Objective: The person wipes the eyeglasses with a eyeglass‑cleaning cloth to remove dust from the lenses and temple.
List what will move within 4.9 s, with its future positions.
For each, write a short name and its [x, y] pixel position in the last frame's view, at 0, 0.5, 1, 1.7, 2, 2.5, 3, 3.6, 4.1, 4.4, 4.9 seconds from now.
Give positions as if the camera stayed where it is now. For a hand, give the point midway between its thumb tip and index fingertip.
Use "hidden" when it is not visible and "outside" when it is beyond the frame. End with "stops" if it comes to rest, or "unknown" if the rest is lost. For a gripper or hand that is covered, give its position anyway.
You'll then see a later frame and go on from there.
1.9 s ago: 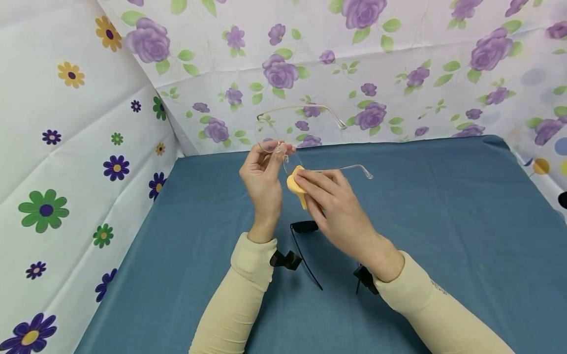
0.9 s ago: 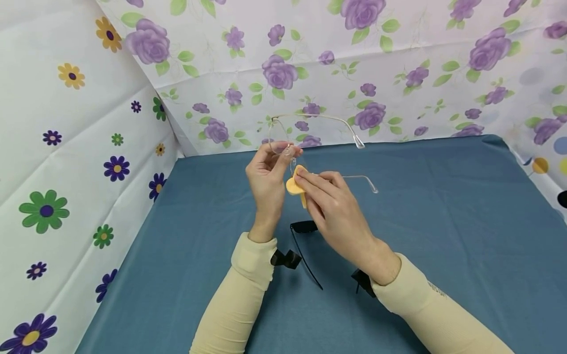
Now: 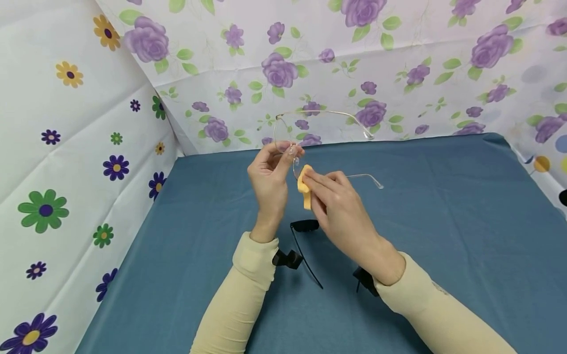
thin wire-frame eyeglasses: [294, 148] [303, 151] [320, 161] [309, 154] [317, 158] [316, 159] [312, 157] [321, 163] stops
yellow cleaning cloth: [305, 185] [315, 178] [328, 168] [317, 167] [322, 165] [327, 166] [324, 168] [325, 163] [325, 167] [327, 168] [325, 162]
left hand: [291, 149] [300, 152] [320, 161] [313, 159] [319, 161] stops
right hand: [301, 186] [314, 174] [329, 161] [309, 174] [318, 167] [323, 162] [319, 167] [323, 161] stops

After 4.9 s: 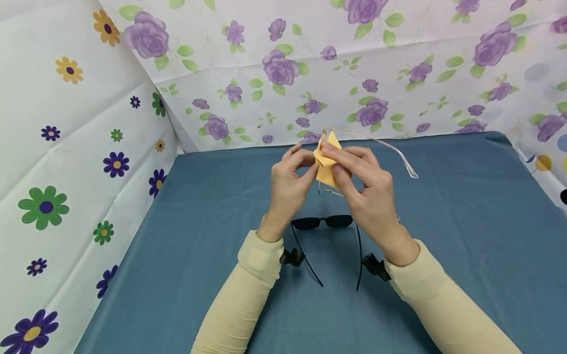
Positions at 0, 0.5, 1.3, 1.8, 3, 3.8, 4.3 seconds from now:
thin wire-frame eyeglasses: [321, 159] [322, 159] [322, 159] [314, 155] [308, 154] [300, 153] [278, 157]
yellow cleaning cloth: [327, 160] [328, 160] [329, 161] [324, 163] [339, 163] [362, 154] [370, 155]
left hand: [318, 160] [318, 159] [320, 160] [314, 157] [307, 152] [294, 153] [274, 155]
right hand: [324, 160] [324, 161] [327, 157] [321, 166] [335, 157] [357, 145] [363, 147]

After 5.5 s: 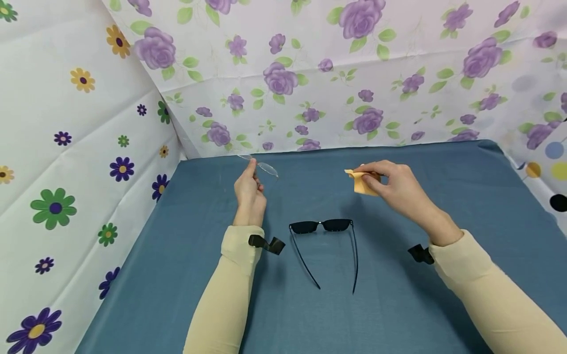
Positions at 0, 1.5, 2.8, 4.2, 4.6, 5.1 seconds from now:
thin wire-frame eyeglasses: [254, 164] [263, 167] [264, 174] stops
yellow cleaning cloth: [362, 182] [367, 188] [362, 192] [347, 192] [342, 194] [332, 196]
left hand: [253, 160] [266, 164] [271, 162] [288, 222] [289, 237] [289, 237]
right hand: [354, 176] [358, 182] [352, 185] [339, 184] [334, 186] [324, 188]

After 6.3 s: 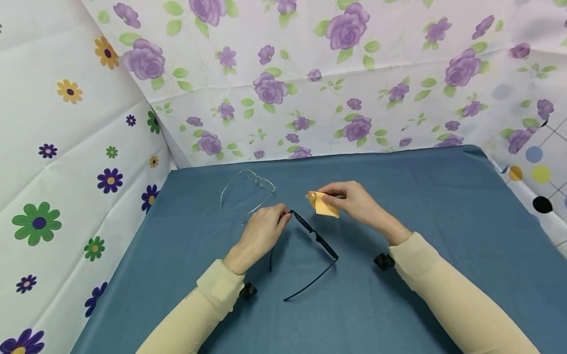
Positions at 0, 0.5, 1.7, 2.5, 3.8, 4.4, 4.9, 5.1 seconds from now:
yellow cleaning cloth: [323, 204] [327, 197] [317, 197] [318, 189] [340, 174] [324, 181] [320, 183] [319, 186]
black sunglasses: [314, 233] [318, 231] [321, 224] [321, 217] [321, 208] [321, 220] [318, 213] [314, 209]
left hand: [287, 217] [292, 208] [299, 200] [301, 190] [301, 176] [305, 183] [299, 178] [294, 175]
right hand: [315, 196] [319, 189] [311, 196] [316, 201] [343, 170] [322, 189] [321, 196] [320, 200]

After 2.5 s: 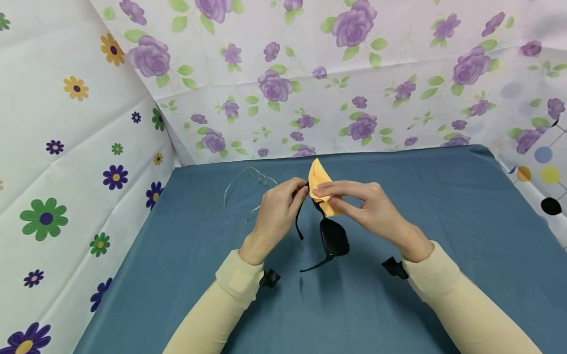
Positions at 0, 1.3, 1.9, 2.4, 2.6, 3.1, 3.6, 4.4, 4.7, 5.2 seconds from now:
yellow cleaning cloth: [323, 188] [346, 173] [329, 180] [325, 181] [324, 185] [330, 187] [346, 172] [332, 180] [333, 182] [332, 186]
black sunglasses: [325, 216] [326, 207] [326, 219] [322, 212] [319, 208] [316, 201] [313, 213] [316, 213] [315, 205] [313, 200]
left hand: [306, 189] [305, 175] [309, 182] [303, 177] [298, 174] [292, 171] [300, 177] [299, 176] [294, 172] [289, 171]
right hand: [321, 200] [349, 169] [327, 188] [326, 195] [325, 199] [331, 196] [347, 173] [332, 191] stops

